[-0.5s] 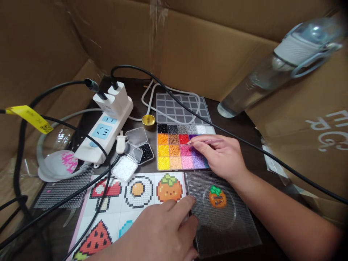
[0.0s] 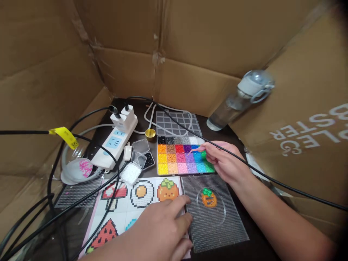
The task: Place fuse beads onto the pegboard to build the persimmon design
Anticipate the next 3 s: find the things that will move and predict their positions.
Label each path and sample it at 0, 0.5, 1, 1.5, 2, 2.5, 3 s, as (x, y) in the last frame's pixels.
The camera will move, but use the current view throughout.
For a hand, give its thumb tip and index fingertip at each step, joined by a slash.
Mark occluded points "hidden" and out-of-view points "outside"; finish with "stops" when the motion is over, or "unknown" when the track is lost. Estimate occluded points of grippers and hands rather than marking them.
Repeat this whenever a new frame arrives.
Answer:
pink tweezers: (199, 149) (240, 201) (235, 212) (232, 215) (232, 214) (233, 213) (224, 173)
left hand: (185, 241)/(191, 224) (185, 235)/(191, 222) (186, 234)/(191, 221) (186, 234)/(191, 221) (186, 234)/(191, 220) (186, 234)/(191, 221) (190, 245)/(192, 224)
right hand: (203, 145)/(199, 150) (245, 197)/(237, 198) (236, 209)/(230, 211) (229, 211)/(225, 213) (228, 211)/(224, 212) (231, 211)/(226, 211) (230, 173)/(224, 171)

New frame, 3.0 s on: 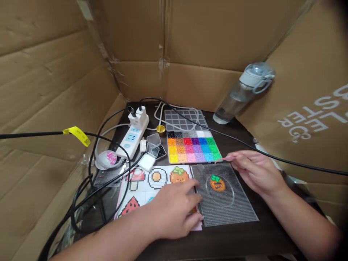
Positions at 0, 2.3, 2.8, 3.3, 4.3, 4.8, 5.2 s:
pink tweezers: (229, 158) hidden hidden (209, 130) (187, 137) stops
left hand: (201, 217)/(202, 203) (207, 220)/(202, 201) (207, 219)/(201, 202) (205, 223)/(200, 205) (201, 218)/(201, 205) stops

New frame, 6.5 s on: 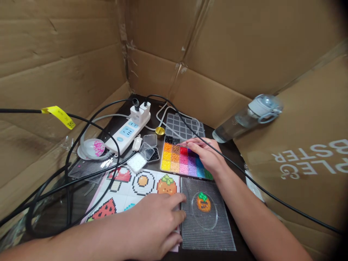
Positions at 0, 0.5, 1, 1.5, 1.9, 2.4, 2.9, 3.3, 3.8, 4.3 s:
pink tweezers: (188, 144) (230, 187) (226, 213) (226, 214) (226, 214) (227, 208) (198, 155) (184, 146) stops
left hand: (181, 241)/(184, 222) (177, 232)/(183, 221) (177, 231)/(184, 219) (177, 232)/(184, 220) (177, 232)/(183, 220) (177, 234)/(183, 221) (181, 239)/(185, 220) (177, 237)/(182, 220) stops
right hand: (186, 143)/(184, 144) (234, 189)/(229, 186) (221, 210)/(216, 209) (219, 210)/(215, 211) (219, 210)/(214, 211) (225, 208)/(220, 207) (195, 155)/(190, 155) (178, 144)/(175, 144) stops

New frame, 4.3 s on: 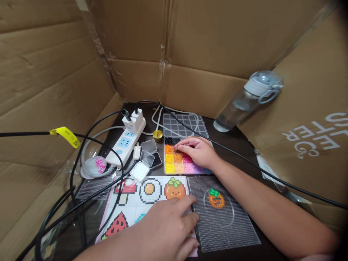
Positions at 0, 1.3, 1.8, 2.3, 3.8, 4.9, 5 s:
pink tweezers: (184, 146) (184, 146) (184, 147) (185, 145) (243, 202) (238, 205) (238, 205)
left hand: (194, 244)/(198, 223) (193, 244)/(198, 223) (194, 243)/(199, 223) (195, 244)/(196, 225) (193, 235)/(198, 222) stops
right hand: (177, 147)/(176, 147) (177, 147)/(176, 148) (177, 147)/(176, 148) (179, 143)/(178, 146) (241, 203)/(238, 202) (234, 203)/(229, 201) (234, 203)/(230, 202)

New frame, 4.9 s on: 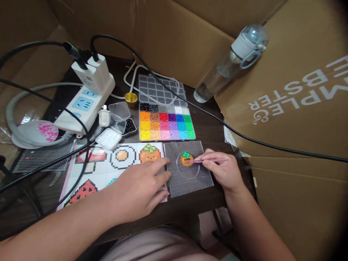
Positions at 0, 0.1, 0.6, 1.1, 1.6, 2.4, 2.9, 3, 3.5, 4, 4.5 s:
pink tweezers: (203, 161) (203, 161) (203, 161) (203, 161) (203, 161) (205, 160) (195, 124) (184, 116) (168, 113) (162, 111) (163, 111)
left hand: (164, 188)/(169, 179) (164, 187)/(169, 179) (164, 189)/(168, 180) (163, 189)/(168, 179) (164, 189)/(168, 179) (164, 189)/(169, 179) (164, 194)/(170, 178) stops
right hand: (201, 160)/(197, 160) (201, 160)/(198, 160) (201, 160)/(197, 160) (201, 161)/(197, 160) (202, 160)/(199, 160) (203, 160)/(199, 161) (192, 124)/(188, 124) (183, 116)/(178, 117) (161, 112)/(157, 113) (155, 109)/(153, 111) (156, 108)/(154, 113)

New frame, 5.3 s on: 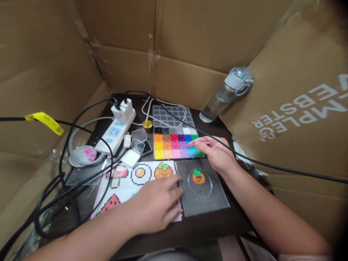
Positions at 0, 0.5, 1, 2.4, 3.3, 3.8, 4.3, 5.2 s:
pink tweezers: (197, 144) (215, 177) (215, 180) stops
right hand: (194, 142)/(191, 145) (215, 177)/(210, 177) (212, 180)/(209, 180) stops

